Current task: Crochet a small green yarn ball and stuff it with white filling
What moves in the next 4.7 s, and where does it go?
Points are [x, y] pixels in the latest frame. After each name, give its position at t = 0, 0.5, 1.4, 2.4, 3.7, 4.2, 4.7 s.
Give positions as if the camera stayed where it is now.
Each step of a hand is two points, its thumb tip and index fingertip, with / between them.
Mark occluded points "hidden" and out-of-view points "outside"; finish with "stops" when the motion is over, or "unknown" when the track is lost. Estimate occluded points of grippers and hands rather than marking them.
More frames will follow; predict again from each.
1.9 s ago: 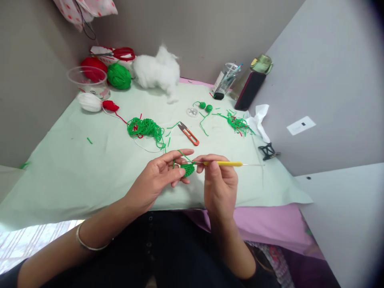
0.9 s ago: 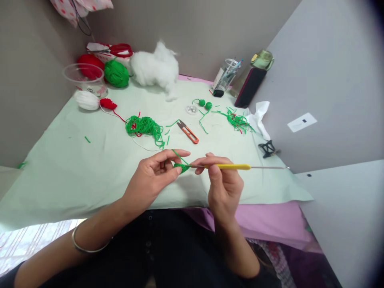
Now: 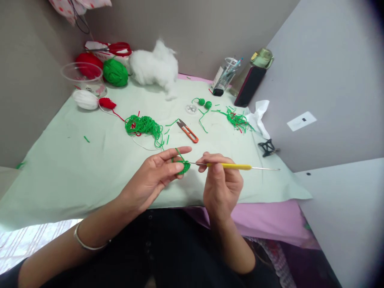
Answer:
yellow-handled crochet hook: [232, 166] [227, 176] [230, 178] [231, 178] [225, 169] [224, 167] [224, 159]
small green crochet piece: [184, 167] [182, 167] [180, 167] [181, 169] [186, 171] [187, 173] [187, 174]
left hand: [187, 163]/[190, 148] [185, 161]/[190, 153] [184, 167]/[188, 152] [185, 170]/[190, 153] [190, 171]/[191, 148] [192, 172]/[196, 153] [188, 170]/[197, 156]
right hand: [214, 163]/[203, 161] [202, 166]/[196, 160] [206, 172]/[195, 167] [207, 173]/[196, 170] [203, 165]/[196, 164] [207, 165]/[198, 164] [214, 159]/[205, 162]

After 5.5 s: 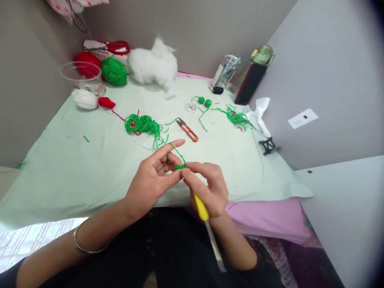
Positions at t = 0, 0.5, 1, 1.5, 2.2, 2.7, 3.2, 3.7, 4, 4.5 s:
yellow-handled crochet hook: [200, 206] [223, 172] [221, 164] [227, 163] [224, 157] [200, 200] [206, 191] [226, 162] [225, 158] [207, 198]
left hand: [189, 169]/[185, 142] [189, 166]/[188, 145] [187, 164]/[192, 149] [190, 167]/[189, 142] [187, 166]/[189, 148] [187, 165]/[188, 149] [190, 164]/[191, 148] [189, 168]/[193, 151] [185, 167]/[190, 153] [188, 167]/[187, 146]
right hand: [189, 178]/[179, 174] [196, 166]/[189, 160] [204, 160]/[196, 159] [208, 161]/[198, 161] [214, 155]/[205, 158] [189, 175]/[180, 171] [189, 171]/[183, 164] [205, 159]/[196, 158] [212, 157]/[201, 159] [189, 175]/[179, 172]

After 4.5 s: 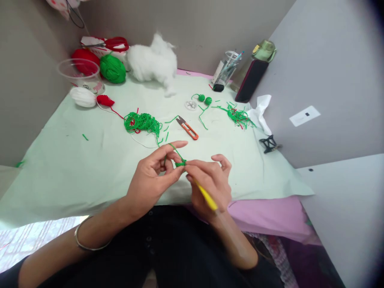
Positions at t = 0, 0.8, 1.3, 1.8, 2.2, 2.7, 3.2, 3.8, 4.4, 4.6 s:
yellow-handled crochet hook: [207, 197] [230, 173] [223, 156] [214, 196] [235, 172] [227, 157] [226, 160] [221, 198] [224, 176] [212, 195]
small green crochet piece: [181, 164] [180, 165] [185, 170] [180, 165] [180, 165] [180, 174] [188, 171] [181, 168] [188, 169] [184, 174]
left hand: [188, 166]/[187, 144] [185, 158]/[191, 152] [187, 169]/[192, 152] [186, 168]/[187, 151] [184, 160]/[189, 146] [185, 167]/[198, 153] [189, 168]/[194, 151] [188, 170]/[188, 148] [191, 167]/[190, 144] [189, 162]/[194, 151]
right hand: [189, 174]/[179, 170] [204, 164]/[196, 159] [210, 156]/[202, 158] [192, 175]/[182, 172] [213, 166]/[202, 161] [217, 157]/[207, 159] [210, 159]/[199, 158] [194, 178]/[184, 173] [198, 169]/[191, 163] [200, 171]/[191, 167]

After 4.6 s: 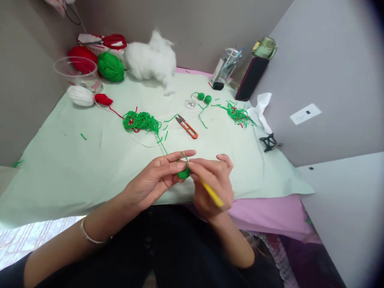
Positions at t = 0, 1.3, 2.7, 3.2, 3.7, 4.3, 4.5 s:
yellow-handled crochet hook: [212, 194] [207, 203] [234, 162] [241, 171] [232, 160] [231, 158] [226, 154]
left hand: [189, 161]/[194, 150] [189, 168]/[185, 141] [187, 166]/[185, 139] [187, 162]/[189, 144] [192, 168]/[190, 143] [192, 169]/[193, 148] [189, 169]/[190, 147]
right hand: [200, 170]/[190, 166] [188, 176]/[181, 175] [215, 161]/[202, 163] [219, 166]/[208, 162] [215, 159]/[206, 159] [215, 157]/[206, 158] [217, 153]/[207, 157]

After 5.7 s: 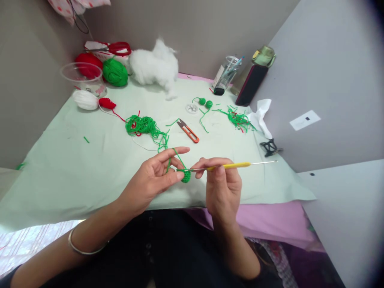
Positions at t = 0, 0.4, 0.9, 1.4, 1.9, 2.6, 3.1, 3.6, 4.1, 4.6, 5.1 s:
yellow-handled crochet hook: [232, 166] [197, 211] [218, 185] [225, 171] [231, 163] [227, 188] [237, 173] [230, 165] [229, 165] [227, 172] [231, 164]
small green crochet piece: [185, 175] [187, 172] [187, 174] [188, 176] [184, 174] [182, 170] [183, 172] [182, 179] [187, 183] [186, 176] [188, 179]
left hand: [187, 172]/[189, 149] [190, 173]/[189, 149] [190, 171]/[190, 148] [192, 173]/[196, 158] [191, 176]/[193, 156] [184, 172]/[192, 157] [184, 164]/[189, 150] [189, 175]/[198, 156] [195, 177]/[199, 153] [196, 181]/[195, 153] [191, 177]/[196, 156]
right hand: [218, 165]/[207, 166] [188, 182]/[179, 179] [194, 174]/[187, 169] [205, 165]/[197, 163] [215, 164]/[206, 165] [205, 178]/[193, 175] [218, 169]/[207, 165] [218, 164]/[207, 165] [215, 164]/[205, 167] [206, 169]/[197, 168] [218, 163]/[206, 167]

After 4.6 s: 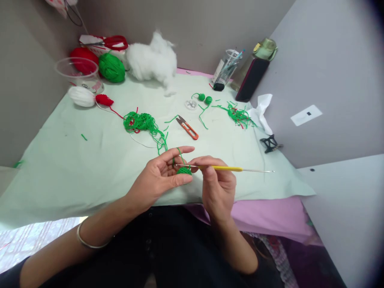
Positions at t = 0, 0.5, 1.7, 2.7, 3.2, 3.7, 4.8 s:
yellow-handled crochet hook: [226, 168] [230, 159] [208, 192] [229, 158] [234, 166] [230, 175] [222, 188]
left hand: [195, 177]/[194, 149] [189, 173]/[195, 152] [189, 164]/[191, 146] [190, 174]/[193, 154] [187, 172]/[191, 155] [182, 169]/[190, 154] [186, 161]/[189, 144]
right hand: [205, 165]/[195, 164] [216, 159]/[205, 163] [191, 173]/[183, 165] [218, 158]/[207, 161] [214, 165]/[203, 165] [205, 172]/[193, 167] [197, 173]/[190, 165]

